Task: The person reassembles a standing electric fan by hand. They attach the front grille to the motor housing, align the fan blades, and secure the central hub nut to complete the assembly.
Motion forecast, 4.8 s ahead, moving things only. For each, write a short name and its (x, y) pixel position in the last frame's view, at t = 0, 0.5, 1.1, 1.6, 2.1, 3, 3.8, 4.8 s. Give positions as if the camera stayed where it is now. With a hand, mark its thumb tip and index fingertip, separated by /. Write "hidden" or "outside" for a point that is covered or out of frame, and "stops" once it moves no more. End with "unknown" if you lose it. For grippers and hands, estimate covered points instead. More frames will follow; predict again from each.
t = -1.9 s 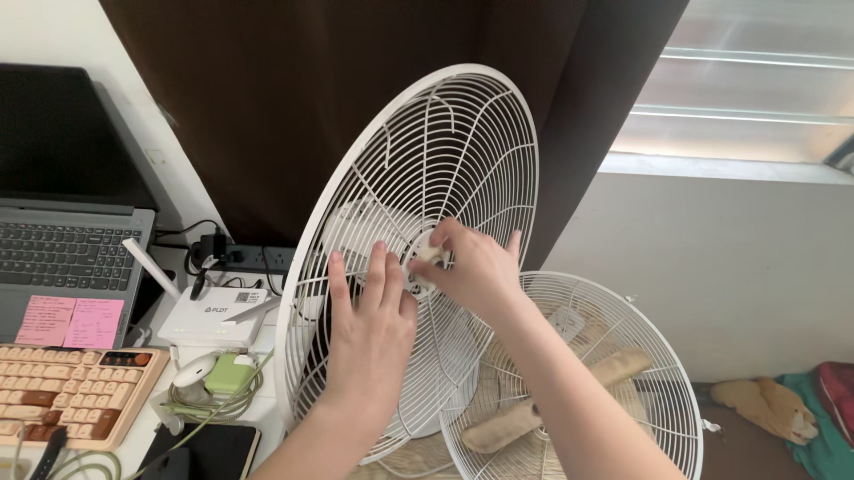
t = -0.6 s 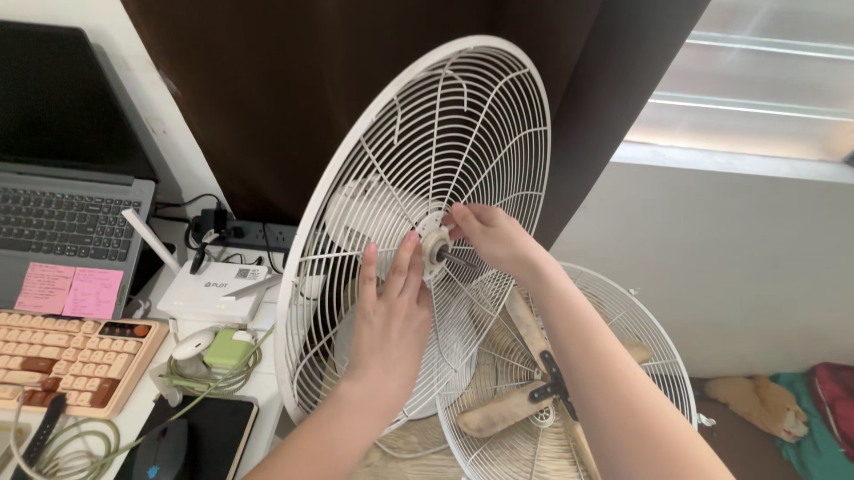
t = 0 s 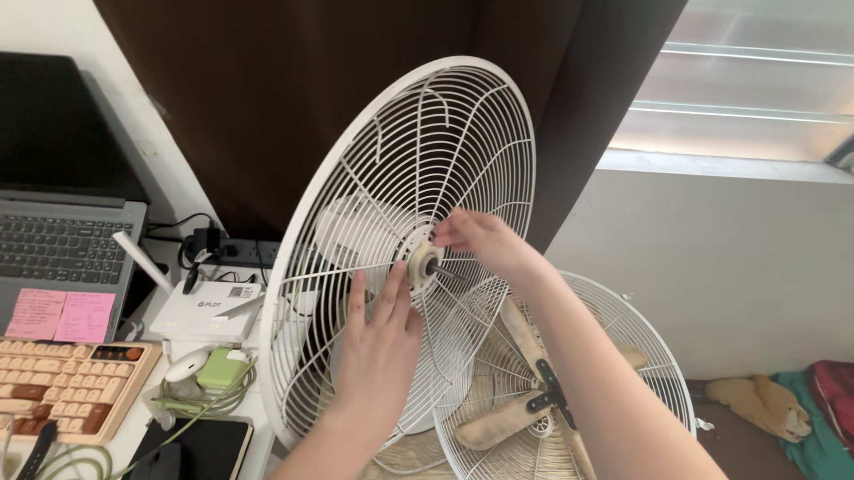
left hand: (394, 351)/(399, 320) (389, 339)/(403, 306) (366, 349)/(393, 288) (370, 351)/(390, 294) (366, 360)/(388, 306) (366, 354)/(390, 296) (365, 358)/(389, 300) (373, 344)/(386, 297)
right hand: (455, 209)/(438, 232) (459, 206)/(444, 224) (453, 220)/(439, 240) (469, 200)/(445, 220) (473, 201)/(451, 225) (465, 206)/(439, 231) (473, 200)/(442, 226) (477, 204)/(456, 229)

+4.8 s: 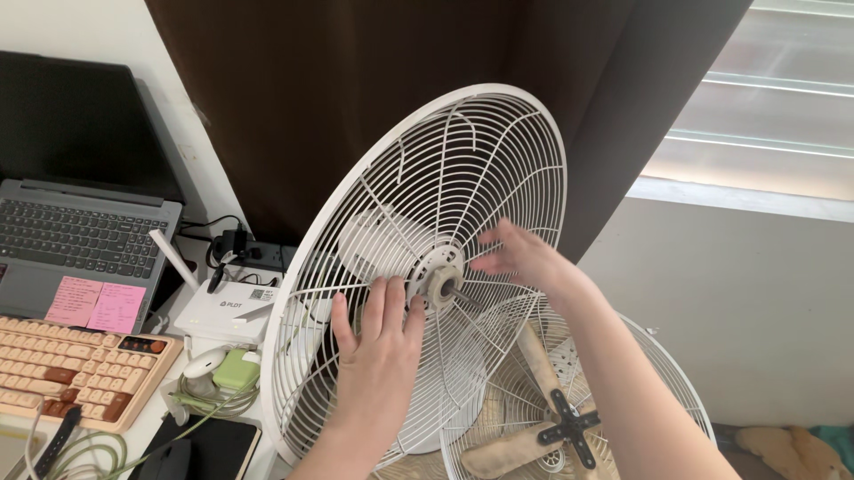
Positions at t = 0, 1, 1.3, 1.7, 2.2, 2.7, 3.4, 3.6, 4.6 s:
cream plastic lock nut: (444, 284) (442, 284) (443, 286) (443, 286) (445, 285) (450, 286) (450, 291) (453, 290) (531, 359)
left hand: (395, 348)/(410, 303) (395, 346)/(411, 296) (398, 345)/(410, 296) (398, 346)/(415, 290) (400, 342)/(419, 291) (401, 342)/(420, 287) (417, 312)/(430, 288) (416, 315)/(429, 298) (507, 374)/(516, 354)
right hand: (505, 219)/(482, 242) (492, 225)/(465, 250) (498, 221)/(476, 249) (494, 222)/(474, 243) (488, 231)/(475, 246) (504, 234)/(491, 243) (475, 283)/(459, 273) (472, 279)/(463, 275) (550, 340)/(533, 342)

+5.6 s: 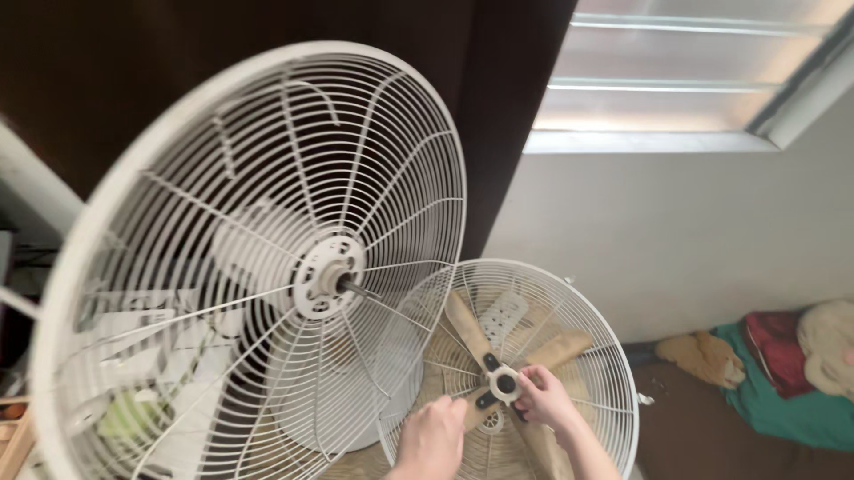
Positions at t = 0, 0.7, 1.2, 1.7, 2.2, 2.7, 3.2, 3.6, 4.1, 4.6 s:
white wire rear fan grille: (320, 272) (320, 272) (320, 272) (320, 272) (288, 286) (284, 303) (310, 300) (321, 303) (329, 319) (365, 332)
left hand: (459, 427)/(456, 420) (470, 395)/(478, 383) (490, 392)/(501, 373) (345, 315)/(356, 279) (273, 283)/(295, 255) (271, 226)/(269, 198) (245, 229)/(244, 188) (245, 213)/(262, 189) (263, 202)/(270, 188) (318, 184)/(324, 175)
right hand: (520, 378)/(519, 380) (523, 372)/(522, 376) (529, 365)/(533, 359) (485, 312)/(472, 308) (426, 340)/(416, 340) (420, 345)/(404, 345) (410, 369)/(403, 361) (416, 353)/(420, 339) (412, 365)/(427, 341) (435, 373)/(452, 348)

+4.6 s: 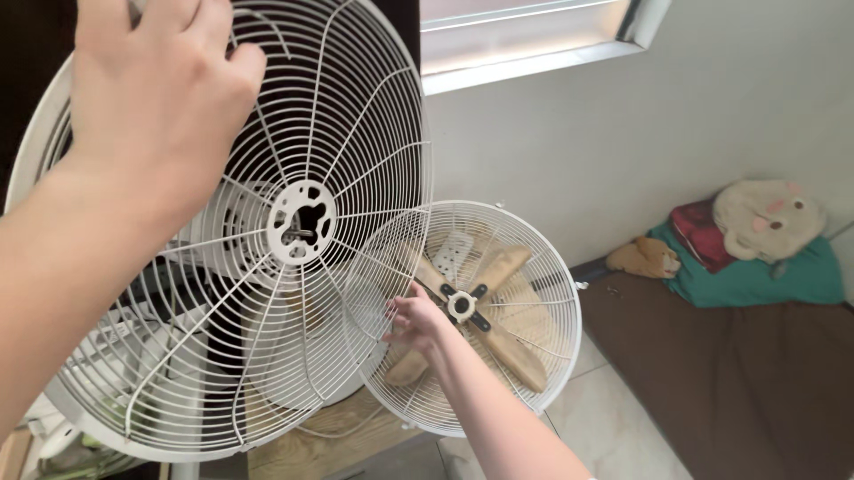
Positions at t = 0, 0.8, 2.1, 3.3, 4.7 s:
white wire rear fan grille: (291, 223) (440, 250) (468, 297) (454, 294) (460, 302)
left hand: (204, 83)/(208, 75) (352, 191)/(363, 180) (373, 323)/(385, 306) (385, 330)/(373, 301) (443, 350)/(427, 308)
right hand: (396, 302)/(410, 282) (549, 292)/(551, 267) (585, 270)/(585, 247) (560, 254)/(544, 223) (553, 278)/(557, 254)

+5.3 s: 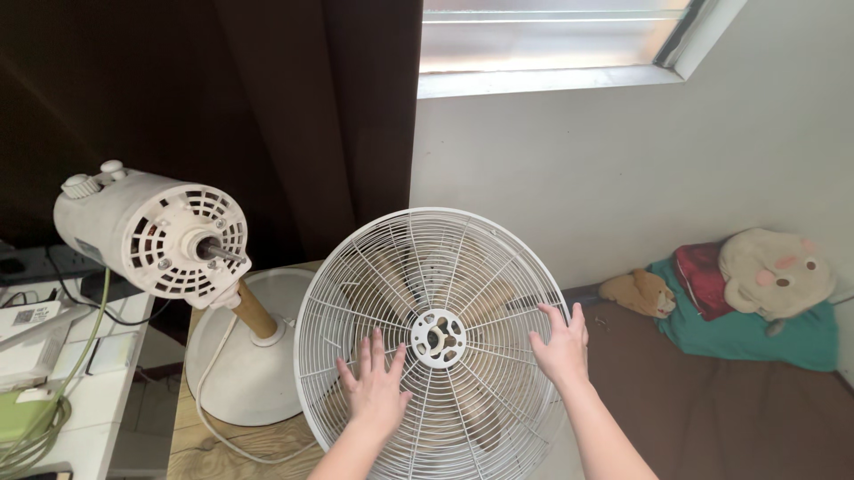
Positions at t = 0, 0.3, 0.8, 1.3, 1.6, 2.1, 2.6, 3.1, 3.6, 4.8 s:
white fan motor housing on stand: (153, 233) (153, 233) (153, 233) (153, 233) (153, 233) (143, 249) (143, 246) (145, 245) (163, 241) (137, 265)
left hand: (409, 397)/(400, 342) (409, 397)/(402, 342) (377, 375)/(376, 344) (273, 376)/(268, 367) (221, 355)/(185, 337) (201, 329)/(186, 296) (194, 320)/(190, 278) (195, 320)/(202, 283) (202, 319)/(211, 287) (170, 320)/(173, 299)
right hand: (531, 335)/(542, 305) (518, 337)/(525, 304) (449, 328)/(452, 293) (336, 356)/(342, 312) (269, 347)/(286, 300) (201, 344)/(232, 296) (180, 330)/(217, 291) (195, 324)/(214, 291) (201, 322)/(224, 292) (212, 319)/(227, 289)

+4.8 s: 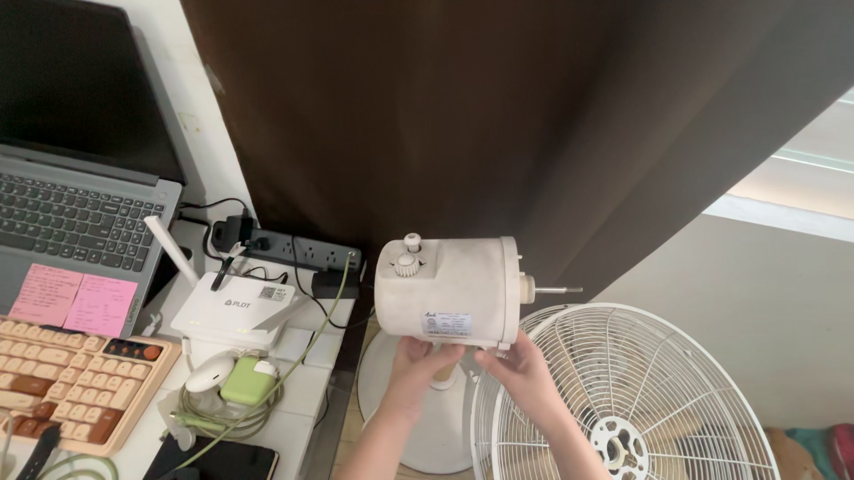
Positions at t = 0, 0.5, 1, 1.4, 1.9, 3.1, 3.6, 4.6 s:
white fan motor housing on stand: (448, 291) (445, 291) (455, 282) (459, 276) (465, 276) (450, 291) (447, 282) (451, 298)
left hand: (455, 347)/(432, 318) (449, 338)/(441, 316) (430, 317)/(447, 318) (417, 302)/(448, 300) (422, 298)/(450, 295) (429, 338)/(438, 293) (423, 324)/(428, 308) (450, 360)/(415, 302)
right hand: (479, 355)/(485, 326) (476, 359)/(485, 324) (463, 362)/(485, 320) (449, 350)/(465, 329) (452, 351)/(462, 335) (474, 359)/(470, 330) (520, 372)/(527, 331) (456, 367)/(460, 337)

